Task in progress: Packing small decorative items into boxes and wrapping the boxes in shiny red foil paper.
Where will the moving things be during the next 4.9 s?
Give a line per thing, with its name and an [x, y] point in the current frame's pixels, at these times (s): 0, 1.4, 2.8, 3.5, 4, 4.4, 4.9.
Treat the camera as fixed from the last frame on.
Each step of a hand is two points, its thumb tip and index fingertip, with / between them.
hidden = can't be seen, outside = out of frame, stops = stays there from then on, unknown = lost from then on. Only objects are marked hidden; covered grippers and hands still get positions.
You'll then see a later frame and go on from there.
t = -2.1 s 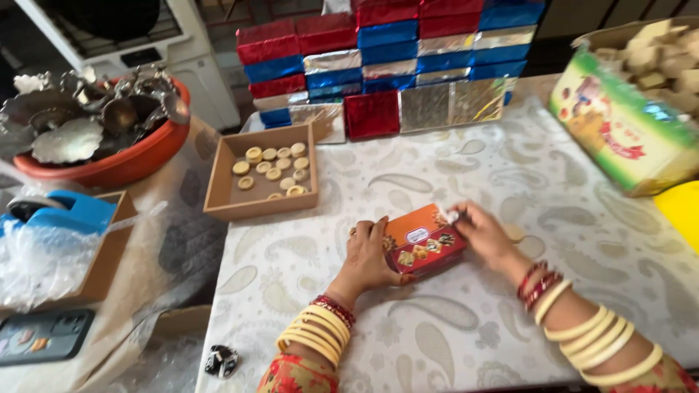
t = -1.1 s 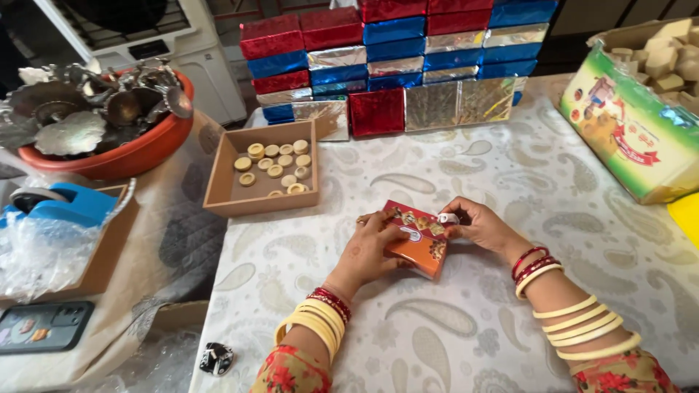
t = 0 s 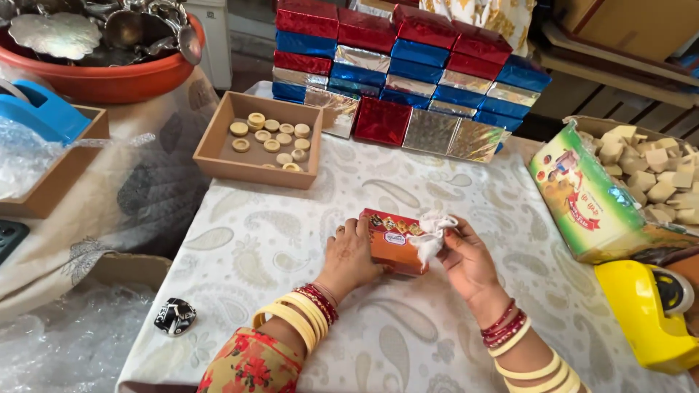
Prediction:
crumpled white wiping cloth: [430, 237] [376, 223] [473, 252] [551, 263] stops
left hand: [387, 270]/[362, 213] [375, 264]/[354, 214] [383, 270]/[356, 208] [407, 272]/[401, 229] [391, 239]/[382, 201] [378, 235]/[365, 207] [324, 221]/[310, 206]
right hand: [449, 233]/[449, 219] [392, 223]/[379, 216] [492, 263]/[476, 253] [469, 262]/[465, 233] [460, 297]/[465, 261] outside/[476, 370] outside

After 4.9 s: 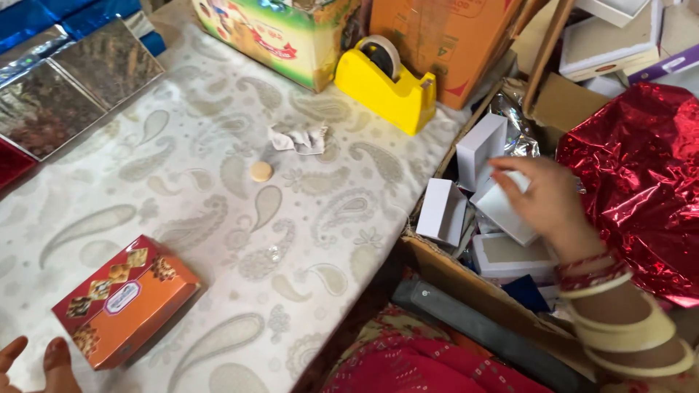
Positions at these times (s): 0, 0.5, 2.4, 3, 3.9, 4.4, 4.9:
orange and red sweet box: [127, 301] [127, 301] [127, 301] [127, 301] [124, 311] [159, 251] [362, 181]
red and silver foil sheet: [517, 129] [515, 147] [223, 261] [280, 322] [271, 263] [291, 291] [270, 274]
left hand: [63, 335]/[26, 341] [68, 347]/[60, 346] outside [291, 299]/[275, 258] [321, 309]/[272, 259] [291, 304]/[273, 269] [294, 307]/[303, 296]
right hand: [493, 176]/[493, 163] [515, 157]/[518, 148] [260, 250]/[220, 232] [382, 354]/[325, 360] [188, 347]/[46, 338] [204, 289]/[91, 251] [389, 229]/[324, 143]

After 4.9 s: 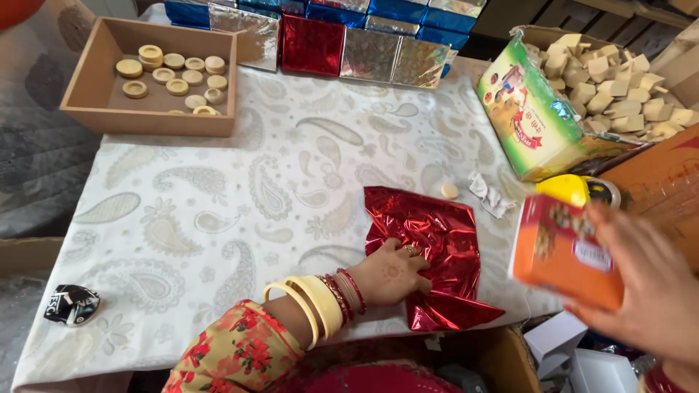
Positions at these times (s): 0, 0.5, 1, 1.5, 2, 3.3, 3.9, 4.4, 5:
orange and red sweet box: [570, 251] [591, 286] [394, 251] [359, 209] [355, 207] [353, 208] [358, 214] [354, 203] [354, 204]
red and silver foil sheet: [428, 253] [429, 273] [394, 270] [362, 245] [361, 227] [357, 229] [360, 236] [360, 237] [354, 233]
left hand: [413, 291]/[423, 291] [382, 200]/[392, 207] [353, 160]/[363, 171] [333, 163]/[343, 148] [347, 204]/[345, 178] [345, 185]/[351, 180] [359, 195]/[360, 189] [341, 151]/[338, 149] [331, 168]/[326, 160]
right hand: [566, 298]/[599, 203] [585, 336]/[619, 237] [417, 288]/[374, 217] [377, 234]/[350, 182] [378, 223]/[376, 211] [376, 225]/[367, 204] [372, 232]/[379, 162] [361, 248]/[353, 204] [384, 234]/[361, 186]

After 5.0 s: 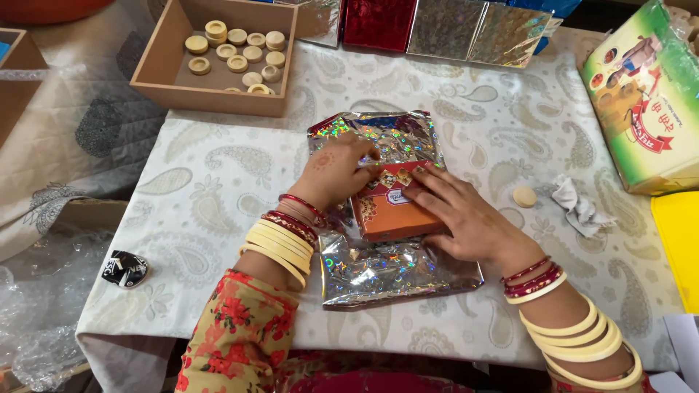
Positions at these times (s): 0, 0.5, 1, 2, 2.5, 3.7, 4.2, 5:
orange and red sweet box: [398, 203] [395, 202] [412, 204] [404, 204] [406, 206] [417, 220] hidden hidden
red and silver foil sheet: [393, 235] [390, 237] [394, 238] [405, 247] [410, 244] [404, 238] [399, 216] [404, 215]
left hand: [377, 162]/[373, 152] [371, 169]/[375, 167] [373, 153]/[375, 163] [359, 147]/[350, 115] [355, 161]/[361, 158] [392, 231]/[399, 213] [431, 228]/[399, 226] [382, 198]/[410, 143]
right hand: [427, 240]/[406, 186] [426, 250]/[410, 192] [439, 218]/[452, 172] [440, 203]/[440, 192] [438, 207]/[455, 161] [428, 321]/[418, 302] [448, 203]/[445, 196] [432, 199]/[426, 193]

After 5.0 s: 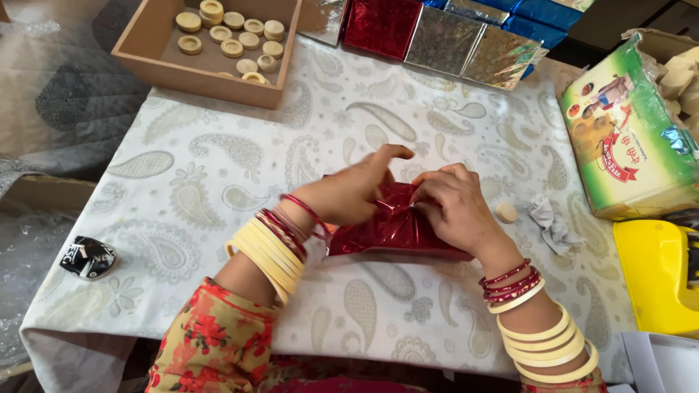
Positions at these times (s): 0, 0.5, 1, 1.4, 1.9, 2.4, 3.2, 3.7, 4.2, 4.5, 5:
red and silver foil sheet: [395, 222] [391, 222] [400, 225] [400, 225] [399, 224] [399, 228] [401, 227] [402, 228] [404, 230] [414, 231] [410, 233]
left hand: [375, 203]/[409, 150] [345, 159]/[359, 132] [400, 209]/[399, 200] [408, 235]/[399, 220] [404, 219]/[425, 197] [407, 217]/[405, 207] [405, 212]/[411, 190] [392, 223]/[389, 227] [394, 218]/[395, 220] [404, 228]/[409, 223] [406, 219]/[406, 216]
right hand: [423, 208]/[418, 201] [419, 205]/[422, 198] [423, 202]/[420, 198] [445, 218]/[420, 204] [429, 241]/[427, 220] [422, 230]/[425, 221] [430, 229]/[425, 219] [445, 228]/[422, 219] [447, 228]/[422, 221] [469, 202]/[468, 193] outside

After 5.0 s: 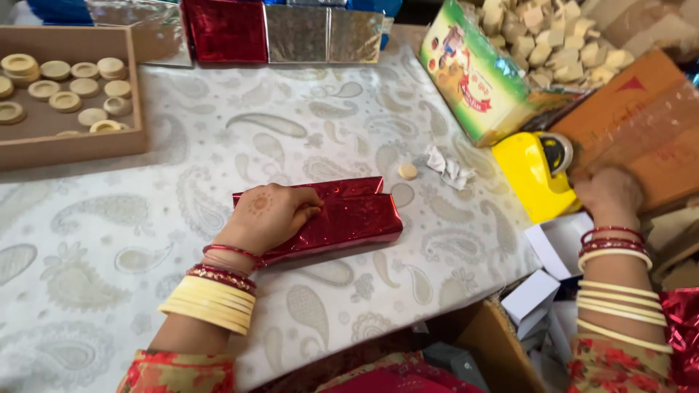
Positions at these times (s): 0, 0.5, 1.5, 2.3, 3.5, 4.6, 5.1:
right hand: [578, 168]/[592, 171] [577, 178]/[584, 181] [583, 202]/[611, 191] [583, 202]/[604, 198] [340, 205]/[337, 200] [332, 192]/[330, 182] [333, 188]/[324, 177]

